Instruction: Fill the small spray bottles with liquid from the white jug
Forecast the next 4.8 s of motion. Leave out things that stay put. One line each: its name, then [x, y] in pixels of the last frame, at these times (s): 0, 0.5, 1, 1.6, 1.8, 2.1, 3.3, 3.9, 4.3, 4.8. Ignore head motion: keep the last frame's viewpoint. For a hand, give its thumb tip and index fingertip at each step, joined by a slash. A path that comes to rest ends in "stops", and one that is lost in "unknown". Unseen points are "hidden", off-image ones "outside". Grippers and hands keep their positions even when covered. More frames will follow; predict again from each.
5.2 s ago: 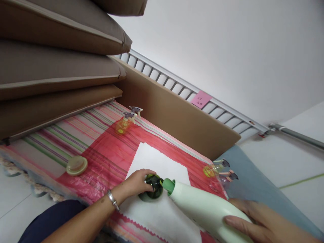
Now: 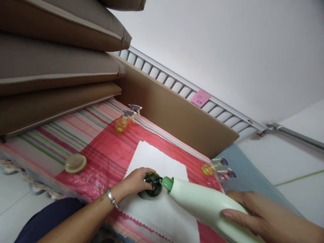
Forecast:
white detergent jug with green spout: hidden hidden [202, 213] [181, 160] [179, 160] [180, 161] [182, 159] stops
dark green round bottle: [150, 186] [150, 186] [150, 185] [149, 183] [149, 182] [149, 183] [149, 183] [150, 184] [150, 181] [153, 180]
black pump head: [148, 178] [147, 178] [146, 175] [145, 176] [145, 175] [142, 174] [175, 156] [158, 168] [164, 171] [166, 173]
left hand: [151, 187]/[155, 172] [151, 187]/[155, 172] [151, 184]/[153, 170] [150, 183]/[152, 169] [151, 182]/[151, 168] [150, 178]/[147, 164] [183, 156]/[180, 157] [161, 183]/[159, 167] [158, 193]/[158, 170] [159, 198]/[160, 171]

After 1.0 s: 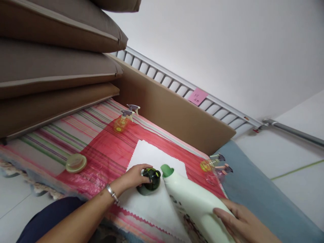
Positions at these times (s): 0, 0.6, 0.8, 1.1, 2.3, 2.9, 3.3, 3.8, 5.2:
white detergent jug with green spout: [198, 206] [179, 157] [177, 158] [178, 158] [179, 156] stops
black pump head: [145, 173] [144, 173] [144, 173] [141, 171] [172, 152] [156, 166] [163, 168] [165, 170] [165, 172]
left hand: [150, 181]/[152, 168] [149, 180]/[151, 167] [150, 179]/[150, 166] [149, 175]/[146, 162] [180, 153]/[177, 154] [160, 180]/[157, 164] [158, 189]/[157, 167] [158, 194]/[158, 168] [157, 194]/[158, 169]
right hand: [213, 206]/[222, 218] [191, 161]/[187, 167] [183, 163]/[178, 169] [181, 168]/[178, 171] [199, 230]/[190, 227] unknown

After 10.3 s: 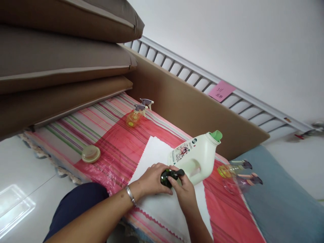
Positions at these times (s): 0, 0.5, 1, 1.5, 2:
right hand: [171, 176]/[171, 168] [172, 176]/[173, 167] [171, 173]/[174, 170] [169, 172]/[174, 173] [179, 170]/[180, 168]

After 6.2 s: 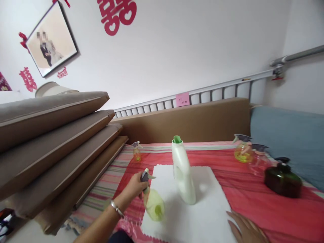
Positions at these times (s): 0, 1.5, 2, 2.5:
yellow translucent spray bottle: [154, 204] hidden hidden [172, 217]
grey trigger spray head: [145, 176] [165, 195] [166, 197] [167, 199]
left hand: [149, 182]/[148, 180] [172, 205]/[169, 195] [175, 207]/[173, 196] [174, 210]/[174, 203]

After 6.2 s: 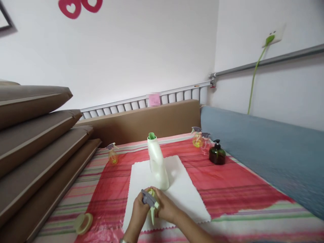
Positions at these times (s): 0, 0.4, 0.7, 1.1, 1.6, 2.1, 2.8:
white detergent jug with green spout: [157, 163] [156, 164] [160, 168] [190, 195] [189, 208] [187, 202] [186, 198]
grey trigger spray head: [149, 200] [149, 203] [150, 202] [150, 204] [152, 205] [155, 206] [158, 206]
left hand: [149, 204]/[151, 189] [151, 206]/[150, 190] [150, 207]/[150, 190] [151, 207]/[150, 191] [153, 208]/[151, 191] [152, 211]/[152, 191] [153, 212]/[154, 191]
right hand: [156, 213]/[151, 189] [159, 166]/[161, 164] [159, 160]/[162, 165] [191, 181]/[199, 186] [192, 195]/[201, 201] [187, 193]/[195, 196] [184, 189]/[193, 190]

